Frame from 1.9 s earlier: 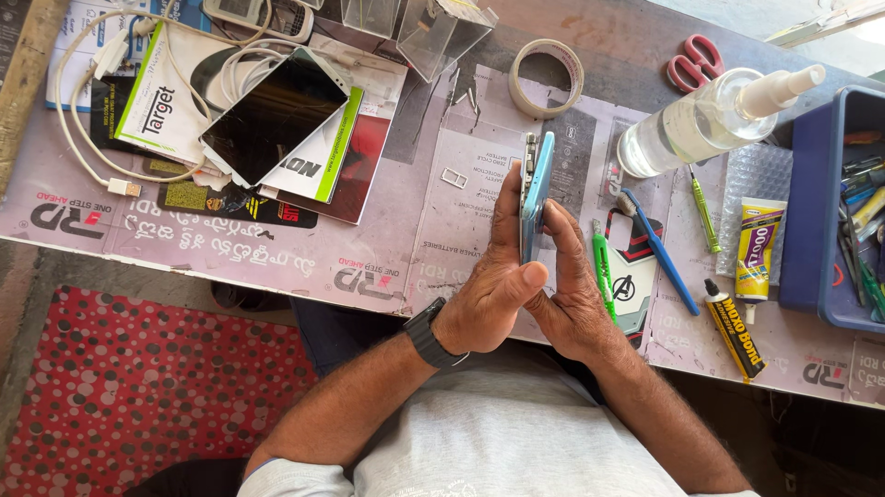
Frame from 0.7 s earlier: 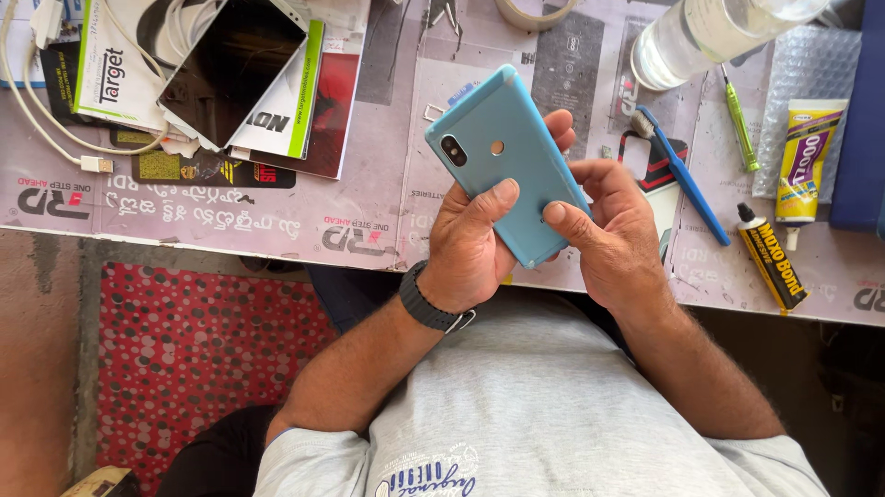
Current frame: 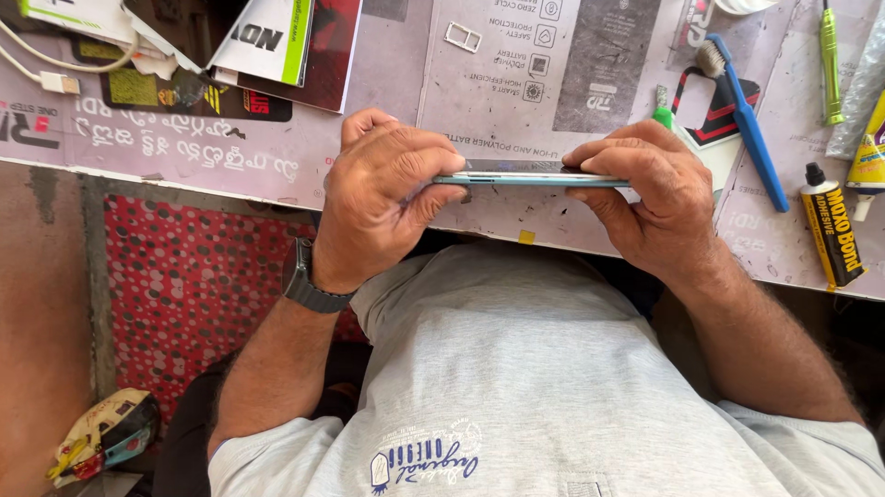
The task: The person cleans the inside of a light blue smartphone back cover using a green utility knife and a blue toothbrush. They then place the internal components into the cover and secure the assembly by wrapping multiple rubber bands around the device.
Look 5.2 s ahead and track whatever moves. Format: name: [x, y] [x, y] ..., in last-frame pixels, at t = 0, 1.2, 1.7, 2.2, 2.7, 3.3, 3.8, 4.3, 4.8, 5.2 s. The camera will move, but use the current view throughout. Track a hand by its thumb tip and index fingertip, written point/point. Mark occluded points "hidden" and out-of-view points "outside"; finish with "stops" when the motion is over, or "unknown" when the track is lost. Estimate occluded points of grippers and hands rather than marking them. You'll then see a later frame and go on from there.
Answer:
light blue smartphone: [532, 178] [533, 178] [544, 169] [543, 164] [563, 185] [568, 201] [552, 194] [543, 198] [548, 199] [520, 191]
left hand: [467, 196]/[457, 166] [504, 210]/[492, 176] [527, 194]/[532, 165] [543, 187]/[540, 168] [541, 204]/[535, 186] [556, 225]/[549, 191] [555, 258]/[550, 221] [542, 259]/[538, 228] [543, 256]/[534, 225] [490, 201]/[481, 167]
right hand: [563, 188]/[583, 167] [564, 201]/[572, 171] [558, 196]/[571, 165] [561, 196]/[578, 170] [595, 228]/[612, 185] [590, 222]/[602, 194] [560, 248]/[573, 205] [550, 249]/[560, 206] [557, 255]/[563, 210] [542, 203]/[552, 177]

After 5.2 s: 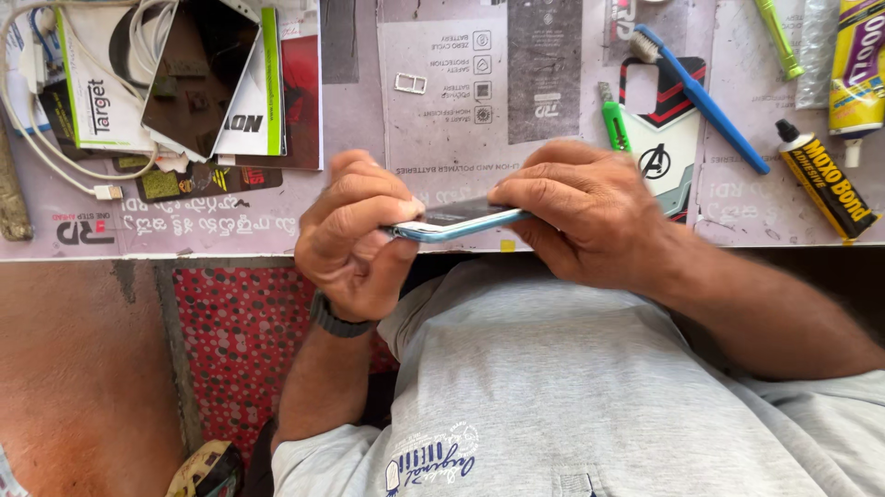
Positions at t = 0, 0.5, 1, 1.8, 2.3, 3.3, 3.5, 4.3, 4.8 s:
light blue smartphone: [463, 217] [445, 209] [447, 220] [484, 211] [485, 212] [508, 166] [526, 156] [528, 197] [533, 205]
left hand: [426, 236]/[412, 207] [435, 225]/[422, 210] [451, 244]/[431, 222] [460, 239]/[441, 219] [461, 232]/[441, 209] [500, 208]/[499, 203] [526, 207]/[491, 161] [516, 215]/[506, 178] [522, 216]/[509, 185]
right hand: [498, 219]/[496, 195] [486, 220]/[478, 194] [474, 227]/[473, 206] [535, 214]/[539, 190] [556, 210]/[557, 185] [552, 193]/[578, 97] [566, 168]/[574, 124] [538, 217]/[545, 178] [524, 221]/[539, 182]

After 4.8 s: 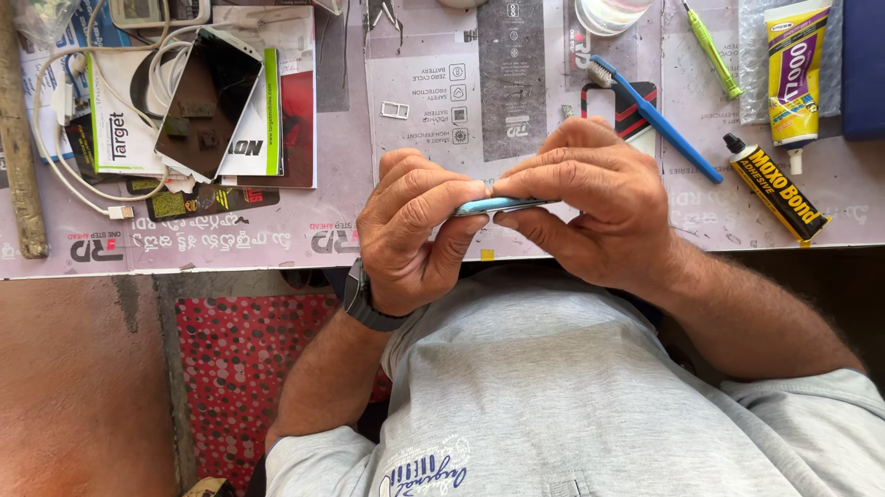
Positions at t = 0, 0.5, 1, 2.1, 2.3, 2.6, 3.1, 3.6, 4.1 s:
light blue smartphone: [501, 206] [500, 220] [500, 225] [485, 207] [489, 202] [485, 179] [468, 173] [487, 178] [493, 182]
left hand: [491, 215]/[477, 188] [488, 177]/[482, 158] [473, 181]/[470, 168] [435, 176]/[434, 158] [426, 169]/[427, 150] [449, 157]/[431, 118] [454, 175]/[453, 152] stops
right hand: [496, 222]/[504, 186] [521, 177]/[520, 156] [539, 178]/[511, 153] [510, 193]/[511, 166] [506, 194]/[510, 163] [507, 198]/[504, 171] [491, 193]/[498, 168] [529, 198]/[534, 174] [541, 202]/[551, 179]

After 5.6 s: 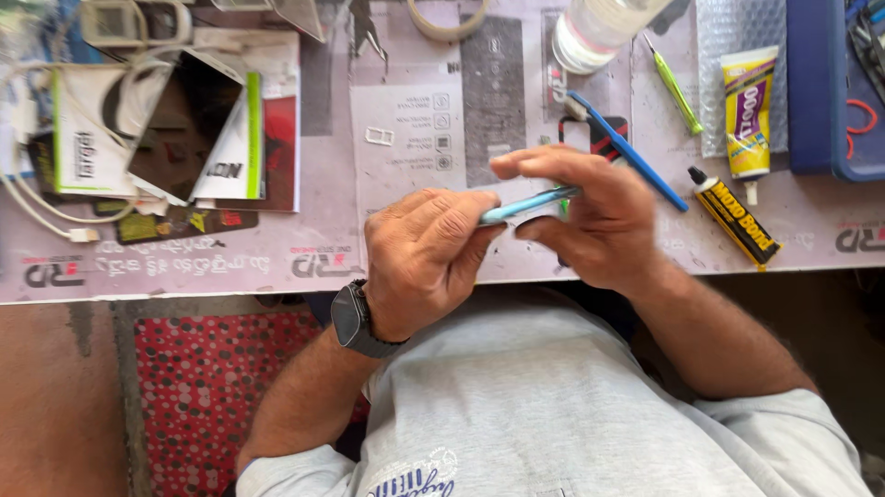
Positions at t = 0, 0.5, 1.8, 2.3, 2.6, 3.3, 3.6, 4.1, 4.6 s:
light blue smartphone: [526, 206] [560, 219] [473, 243] [478, 244] [481, 242] [470, 237] [475, 231] [449, 213] [433, 203]
left hand: [504, 220]/[492, 194] [550, 226]/[545, 195] [471, 251]/[461, 224] [470, 254]/[459, 225] [477, 256]/[467, 228] [468, 246]/[458, 220] [476, 242]/[464, 214] [447, 225]/[434, 194] [408, 198]/[392, 171]
right hand: [520, 239]/[526, 181] [554, 234]/[563, 201] [478, 257]/[481, 222] [481, 257]/[482, 222] [482, 258]/[485, 222] [483, 249]/[488, 215] [481, 246]/[483, 204] [456, 233]/[463, 215] [477, 213]/[482, 196]

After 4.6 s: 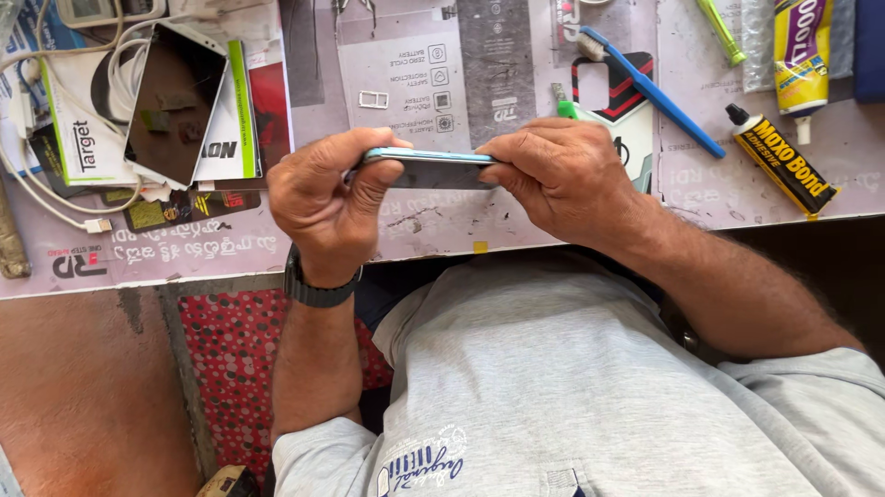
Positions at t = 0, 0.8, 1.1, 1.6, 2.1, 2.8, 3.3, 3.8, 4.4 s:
light blue smartphone: [431, 168] [426, 110] [422, 150] [412, 153] [432, 156] [405, 128] [399, 125] [394, 122] [428, 138]
pair of orange rubber bands: hidden outside outside outside outside [516, 131] stops
yellow rubber band: hidden hidden outside hidden hidden hidden hidden hidden [850, 104]
left hand: [402, 166]/[383, 138] [417, 144]/[414, 124] [406, 154]/[409, 128] [396, 154]/[401, 125] [414, 156]/[419, 141] [390, 142]/[393, 126] unknown
right hand: [483, 176]/[488, 157] [518, 217]/[517, 189] [883, 192]/outside outside outside outside outside outside [639, 130]/[642, 114]

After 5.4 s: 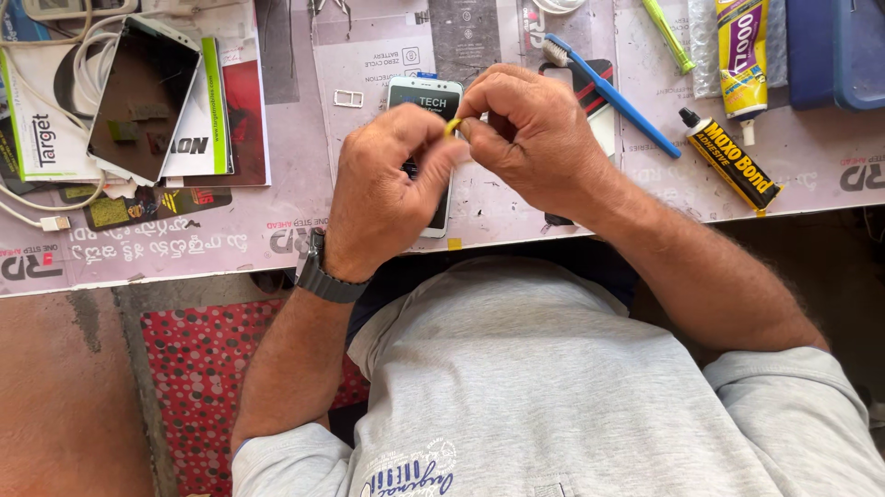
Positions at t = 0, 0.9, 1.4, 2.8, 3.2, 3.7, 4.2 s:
light blue smartphone: [422, 155] [403, 149] [345, 127] [324, 155] stops
yellow rubber band: [452, 126] [437, 153] [442, 166] [411, 165] [409, 164] [408, 165] [411, 173]
left hand: [457, 143]/[445, 142] [412, 138]/[352, 111] [350, 121]/[333, 84] [318, 153]/[316, 129] [305, 148]/[329, 129] [307, 147]/[333, 128] [298, 131]/[319, 119]
right hand: [473, 122]/[469, 123] [421, 158]/[443, 155] [443, 172]/[452, 163] [411, 201]/[408, 175] [409, 210]/[398, 165] [411, 211]/[400, 172] [442, 197]/[398, 158]

